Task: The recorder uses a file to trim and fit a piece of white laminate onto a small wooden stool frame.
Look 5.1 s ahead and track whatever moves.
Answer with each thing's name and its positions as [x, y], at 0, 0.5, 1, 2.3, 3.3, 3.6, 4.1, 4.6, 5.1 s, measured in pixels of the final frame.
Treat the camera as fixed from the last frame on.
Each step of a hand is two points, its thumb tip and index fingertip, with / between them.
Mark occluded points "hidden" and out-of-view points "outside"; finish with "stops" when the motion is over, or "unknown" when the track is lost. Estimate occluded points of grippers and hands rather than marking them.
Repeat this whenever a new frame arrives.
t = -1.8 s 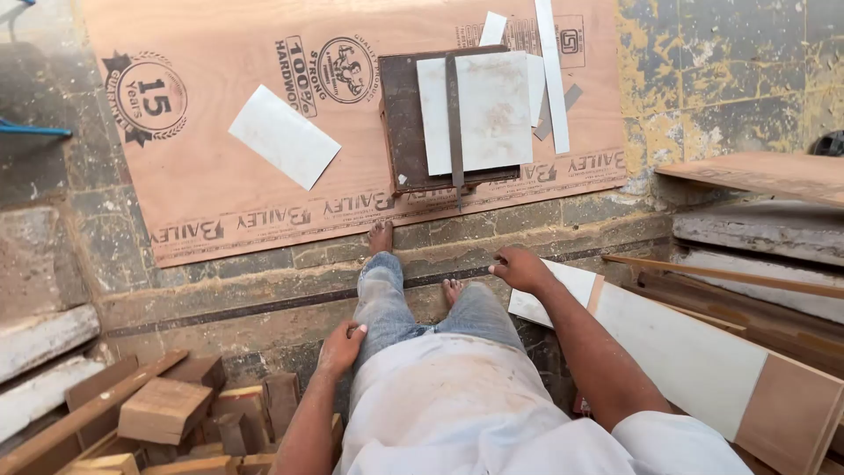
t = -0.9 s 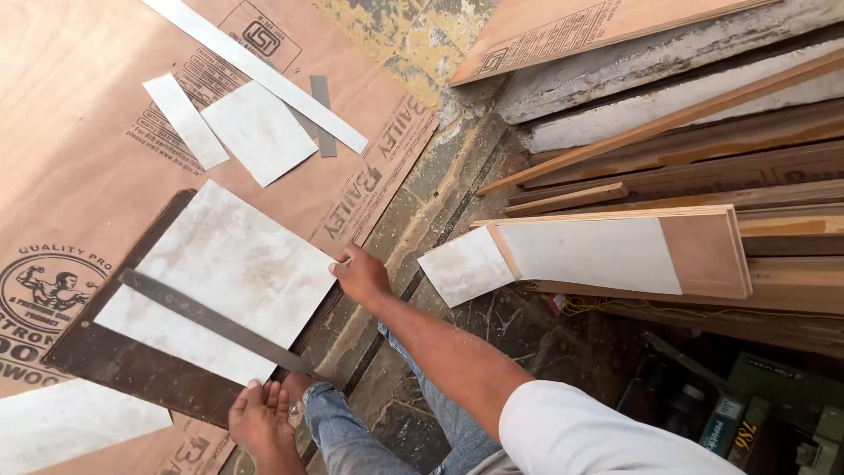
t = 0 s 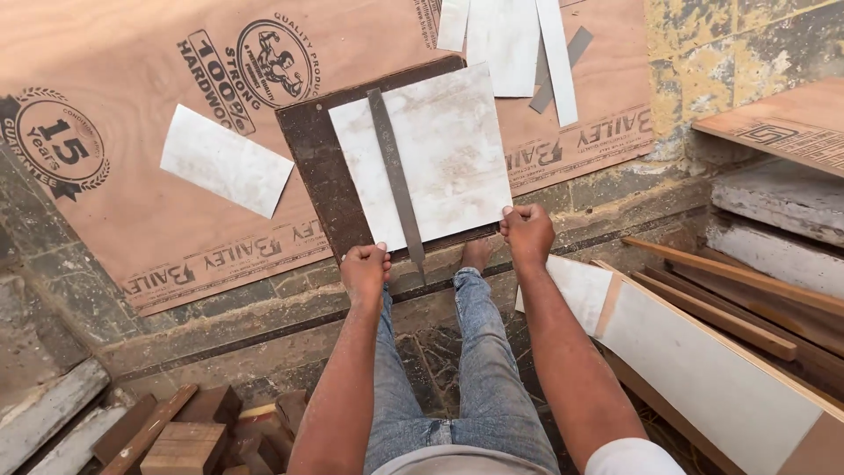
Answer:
white laminated square board: [422, 154] [433, 178] [435, 170] [443, 174] [439, 157] [423, 163] [417, 195] [415, 193] [412, 201]
long flat metal file: [397, 179] [397, 179] [397, 179] [397, 179] [397, 179] [397, 179] [397, 179] [388, 207] [509, 165]
left hand: [379, 244]/[378, 249] [304, 165]/[291, 143] [301, 155]/[279, 141] [284, 155]/[268, 137] [343, 248]/[337, 254] [339, 253]/[334, 262] [395, 245]/[372, 176] [392, 249]/[365, 175] [384, 259]/[370, 171]
right hand: [507, 207]/[511, 211] [452, 135]/[468, 91] [457, 103]/[449, 86] [473, 228]/[486, 228] [466, 207]/[480, 213] [458, 209]/[472, 215] [494, 232]/[513, 234] [401, 282]/[416, 242] [477, 220]/[499, 211]

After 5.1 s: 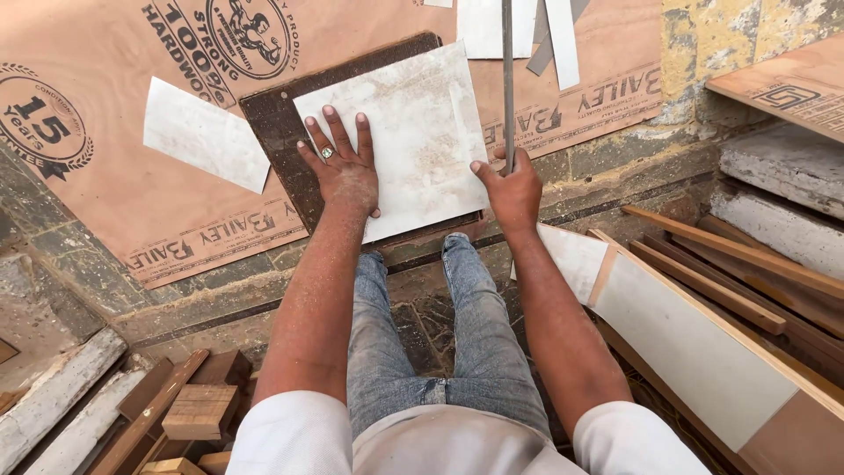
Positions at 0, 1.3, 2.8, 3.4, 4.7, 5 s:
white laminated square board: [396, 139] [385, 147] [378, 107] [384, 117] [375, 115] [373, 116]
long flat metal file: [509, 99] [493, 36] outside [484, 68] [548, 148] [518, 143]
left hand: [376, 211]/[357, 114] [377, 203]/[348, 129] [440, 137]/[450, 41] [438, 149]/[441, 55] [440, 180]/[400, 80] [443, 182]/[399, 81]
right hand: [475, 167]/[499, 158] [464, 158]/[482, 163] [477, 109]/[480, 96] [473, 173]/[477, 153] [478, 239]/[477, 213] [469, 229]/[467, 204]

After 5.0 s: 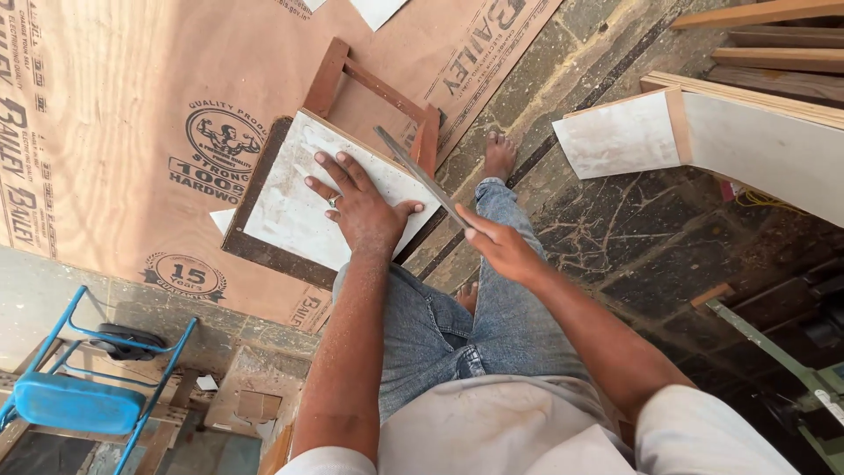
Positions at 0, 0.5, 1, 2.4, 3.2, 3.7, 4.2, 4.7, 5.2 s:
white laminated square board: [335, 195] [353, 187] [364, 192] [367, 193] [382, 219] [376, 226] [383, 224] [374, 234] [357, 242]
long flat metal file: [429, 185] [457, 165] [441, 182] [382, 107] [462, 153] [402, 158] [414, 151] [468, 173] [442, 179]
left hand: [428, 207]/[339, 152] [405, 189]/[353, 143] [418, 181]/[368, 120] [418, 184]/[375, 121] [371, 171]/[350, 159] [382, 172]/[360, 156] [386, 174]/[359, 153] [357, 158]/[364, 144] [322, 176]/[328, 159]
right hand: [475, 234]/[466, 208] [470, 201]/[468, 171] [429, 177]/[431, 158] [371, 102]/[383, 90] [475, 211]/[492, 179] [441, 208]/[437, 179] [444, 191]/[444, 167] [462, 225]/[479, 214] [433, 227]/[451, 213]

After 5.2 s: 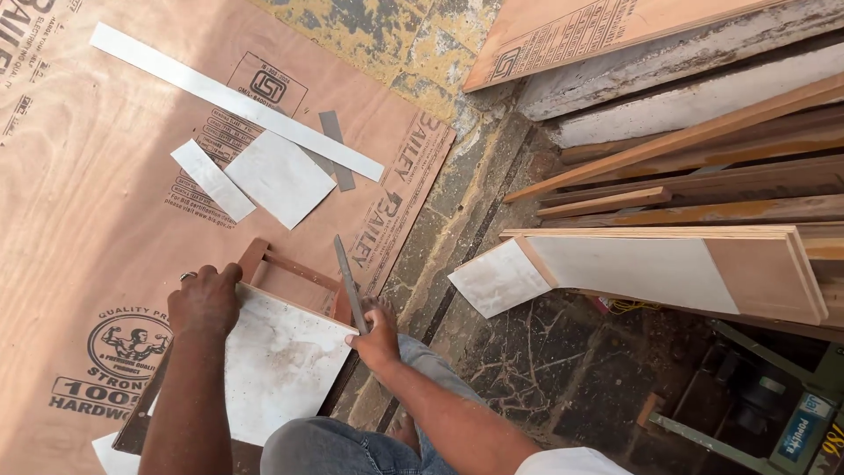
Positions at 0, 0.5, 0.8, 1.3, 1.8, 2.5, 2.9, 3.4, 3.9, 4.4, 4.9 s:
white laminated square board: [268, 359] [281, 343] [298, 335] [297, 315] [311, 320] [309, 343] [300, 356] [306, 317] [299, 321] stops
long flat metal file: [352, 290] [351, 256] [318, 227] [237, 213] [264, 218] [256, 236] [252, 247] [331, 170] [341, 270] [319, 253] [319, 253]
left hand: [229, 293]/[237, 278] [223, 283]/[230, 270] [228, 312]/[219, 299] [241, 342]/[217, 343] [256, 349]/[232, 347] [311, 314]/[288, 280] [328, 327]/[285, 292] [343, 294]/[301, 258] [352, 299]/[303, 250] stops
right hand: [349, 337]/[364, 320] [359, 305]/[370, 288] [344, 263]/[349, 242] [286, 240]/[282, 217] [304, 253]/[303, 224] [301, 273]/[300, 247] [288, 291]/[295, 260] [358, 219]/[357, 180] [357, 285]/[357, 270] [324, 260]/[329, 247] [327, 265]/[332, 250]

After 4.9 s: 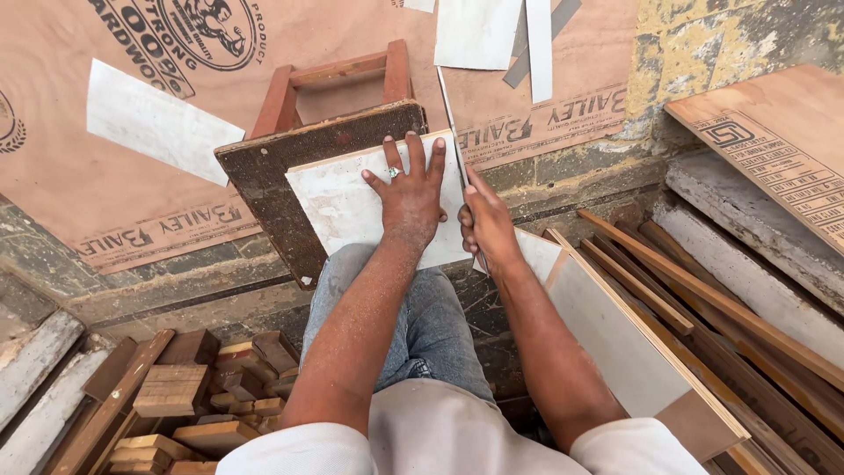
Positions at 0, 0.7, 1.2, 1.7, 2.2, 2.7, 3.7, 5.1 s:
white laminated square board: [378, 203] [381, 197] [378, 205] [381, 206] [377, 211] [382, 228] [381, 235] [353, 269]
long flat metal file: [462, 164] [488, 247] [465, 158] [464, 159] [453, 184] [451, 173] [461, 208] [561, 251]
left hand: [444, 220]/[439, 137] [444, 214]/[439, 131] [438, 217]/[440, 141] [439, 223]/[437, 144] [439, 230]/[428, 153] [440, 234]/[428, 162] [432, 244]/[410, 171] [393, 266]/[363, 192]
right hand: [471, 189]/[469, 166] [497, 250]/[488, 225] [474, 155]/[467, 146] [471, 171]/[467, 148] [461, 216]/[460, 189] [461, 227]/[459, 193] [473, 244]/[466, 217] [543, 329]/[556, 296]

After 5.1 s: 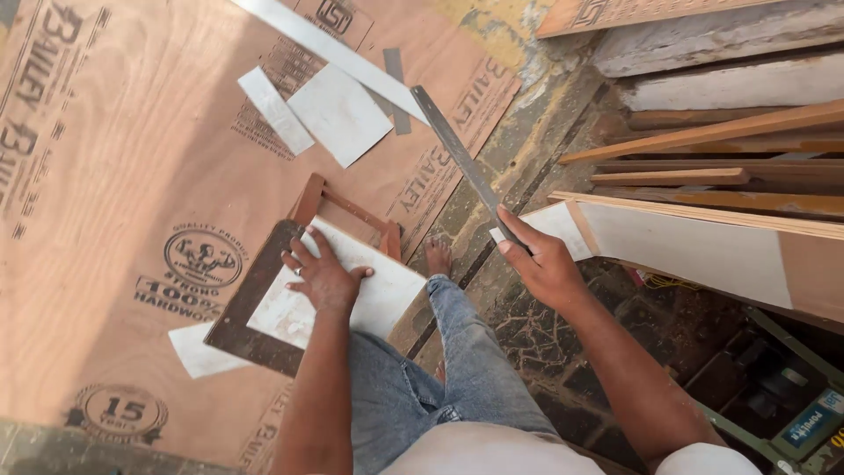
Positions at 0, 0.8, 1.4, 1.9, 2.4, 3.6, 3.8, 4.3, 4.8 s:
white laminated square board: [336, 288] [346, 257] [342, 252] [345, 251] [341, 252] [343, 278] [353, 278] [339, 275] [328, 280]
long flat metal file: [467, 168] [392, 237] [394, 216] [405, 220] [420, 242] [420, 216] [412, 208] [416, 206] [372, 164]
left hand: [373, 271]/[308, 226] [410, 264]/[351, 218] [413, 265]/[348, 217] [411, 263]/[345, 213] [408, 261]/[339, 212] [354, 250]/[334, 229] [327, 234]/[322, 203] [321, 250]/[316, 199] [302, 267]/[268, 225]
right hand: [503, 245]/[504, 209] [424, 280]/[417, 256] [425, 255]/[420, 237] [438, 259]/[433, 241] [462, 283]/[452, 261] [420, 271]/[440, 239] [424, 269]/[440, 243] [407, 264]/[437, 216] [385, 234]/[401, 201]

